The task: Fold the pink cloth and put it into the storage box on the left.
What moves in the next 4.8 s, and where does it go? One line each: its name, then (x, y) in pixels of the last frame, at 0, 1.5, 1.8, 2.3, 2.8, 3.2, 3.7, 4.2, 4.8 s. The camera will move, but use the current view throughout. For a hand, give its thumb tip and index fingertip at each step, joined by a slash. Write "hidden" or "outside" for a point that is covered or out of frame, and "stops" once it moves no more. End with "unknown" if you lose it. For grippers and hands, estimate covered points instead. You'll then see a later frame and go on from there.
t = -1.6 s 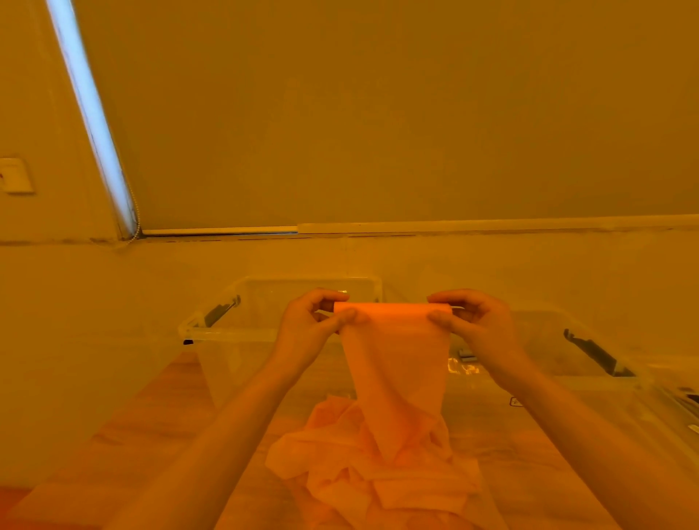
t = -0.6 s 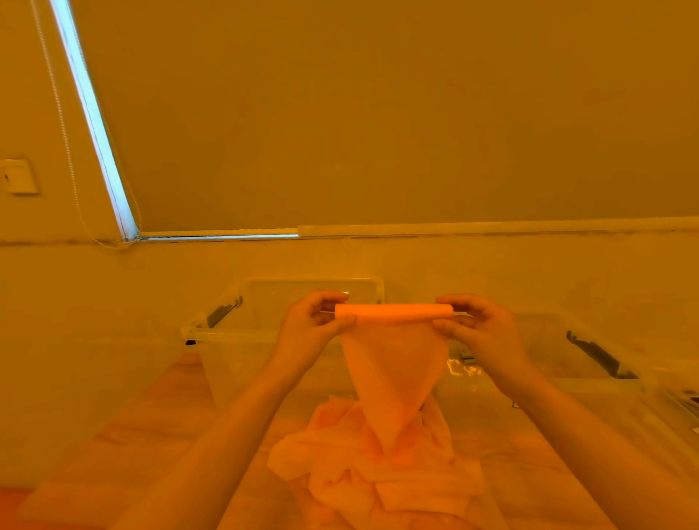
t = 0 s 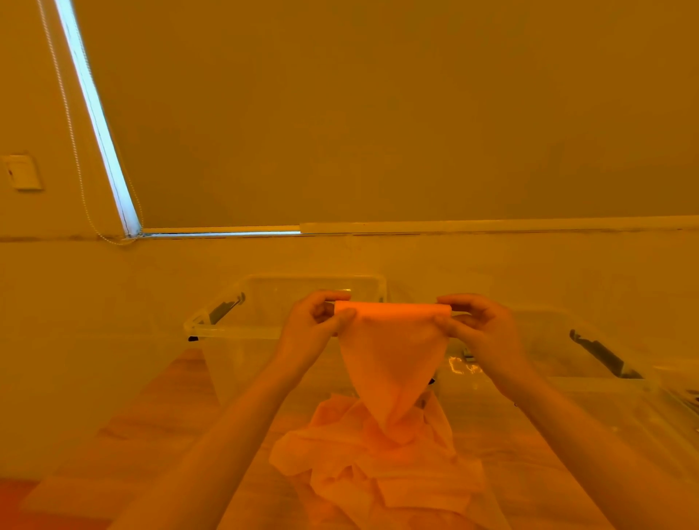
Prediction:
left hand: (352, 310)/(350, 294) (357, 316)/(354, 304) (358, 318)/(355, 309) (358, 318)/(356, 306) (359, 318)/(354, 302) (356, 317)/(352, 308) (360, 323)/(354, 308) (358, 321)/(354, 303) (359, 326)/(356, 314)

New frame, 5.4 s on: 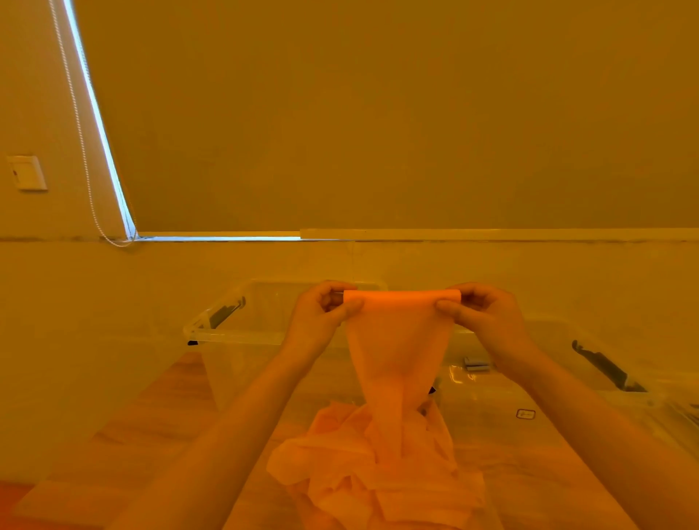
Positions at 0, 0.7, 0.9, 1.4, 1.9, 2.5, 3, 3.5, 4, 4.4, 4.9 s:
pink cloth strip: (400, 343) (389, 293) (385, 326) (386, 360) (386, 367) (384, 368) (385, 372) (379, 368) (384, 365) stops
left hand: (358, 299)/(355, 286) (349, 202)/(345, 194) (347, 245)/(341, 231) (348, 301)/(343, 287) (350, 319)/(344, 299) (347, 314)/(343, 298) (346, 320)/(342, 308) (345, 320)/(344, 307) (348, 329)/(346, 307) (343, 321)/(340, 309) (345, 326)/(342, 313)
right hand: (437, 302)/(442, 292) (436, 203)/(440, 195) (428, 252)/(430, 234) (429, 302)/(430, 286) (422, 320)/(424, 305) (423, 323)/(423, 306) (420, 324)/(421, 307) (419, 325)/(420, 307) (423, 323)/(422, 313) (420, 327)/(422, 308) (419, 331)/(420, 311)

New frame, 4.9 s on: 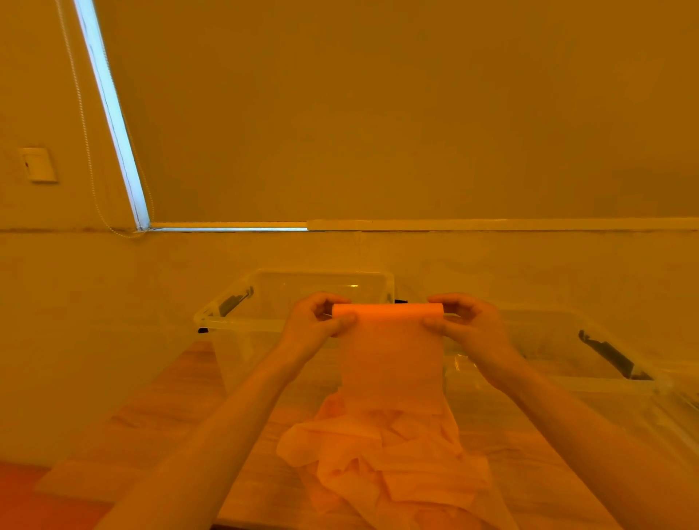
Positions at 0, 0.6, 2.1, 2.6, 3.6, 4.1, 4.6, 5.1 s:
pink cloth strip: (391, 350) (391, 348) (388, 343) (387, 339) (387, 333) (387, 332) (387, 327) (364, 321)
left hand: (353, 313)/(350, 300) (351, 316)/(350, 302) (352, 315)/(351, 304) (353, 319)/(349, 303) (350, 318)/(348, 306) (353, 328)/(349, 310) (353, 328)/(348, 309) (325, 317)/(320, 305)
right hand: (426, 318)/(427, 299) (425, 319)/(426, 298) (424, 318)/(426, 304) (420, 327)/(424, 304) (422, 321)/(426, 310) (421, 325)/(425, 311) (425, 323)/(427, 310) (402, 324)/(405, 310)

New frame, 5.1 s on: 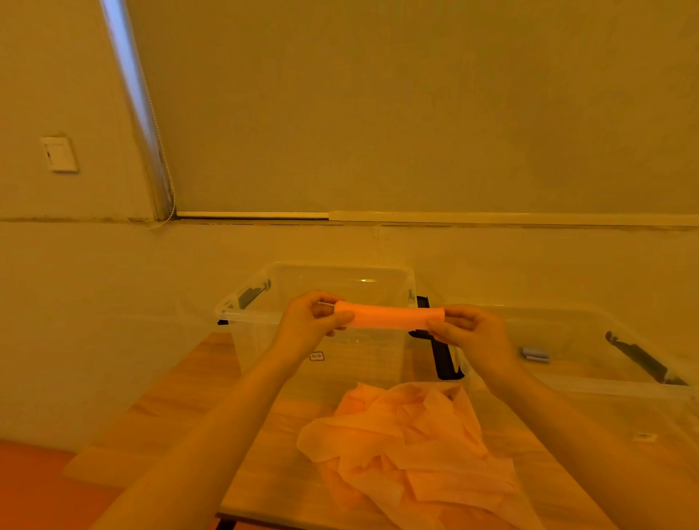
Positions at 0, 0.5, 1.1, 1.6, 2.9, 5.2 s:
pink cloth strip: (390, 317) (349, 283) (314, 293) (315, 292) (321, 263) hidden
left hand: (349, 312)/(344, 300) (313, 280)/(310, 267) (291, 307)/(296, 294) (296, 301)/(311, 278) (305, 272)/(311, 257) unknown
right hand: (429, 321)/(432, 307) (378, 285)/(390, 275) (328, 274)/(332, 270) (326, 274)/(321, 273) (326, 264)/(330, 256) unknown

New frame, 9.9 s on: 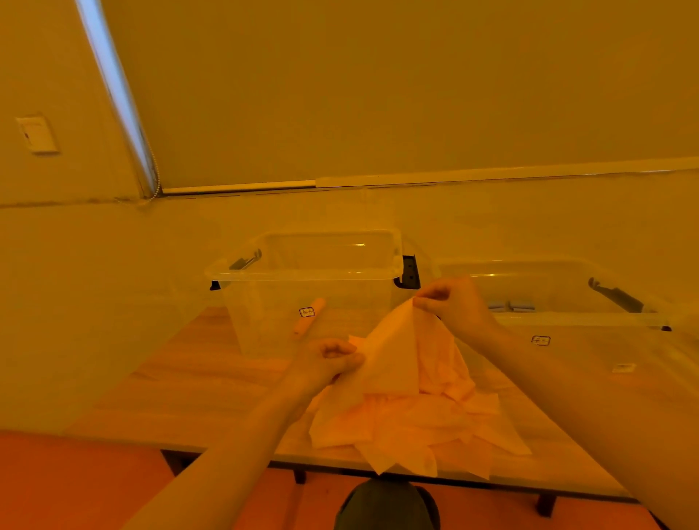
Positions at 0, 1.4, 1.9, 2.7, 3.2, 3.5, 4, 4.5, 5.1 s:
pale pink cloth strip: (384, 361) (361, 386) (356, 389) (354, 377) (349, 292) (341, 230) (335, 146) (351, 260) (356, 319)
left hand: (364, 358)/(360, 354) (326, 363)/(324, 364) (324, 358)/(320, 357) (321, 329)/(314, 310) (314, 239)/(309, 221) (301, 151)/(296, 133) outside (308, 179)/(307, 170) (312, 249)/(312, 240)
right hand: (415, 297)/(412, 292) (399, 399)/(398, 384) (395, 387)/(393, 383) (413, 332)/(415, 320) (407, 225)/(407, 215) (395, 134)/(395, 125) outside (378, 165)/(376, 164) (380, 228)/(382, 221)

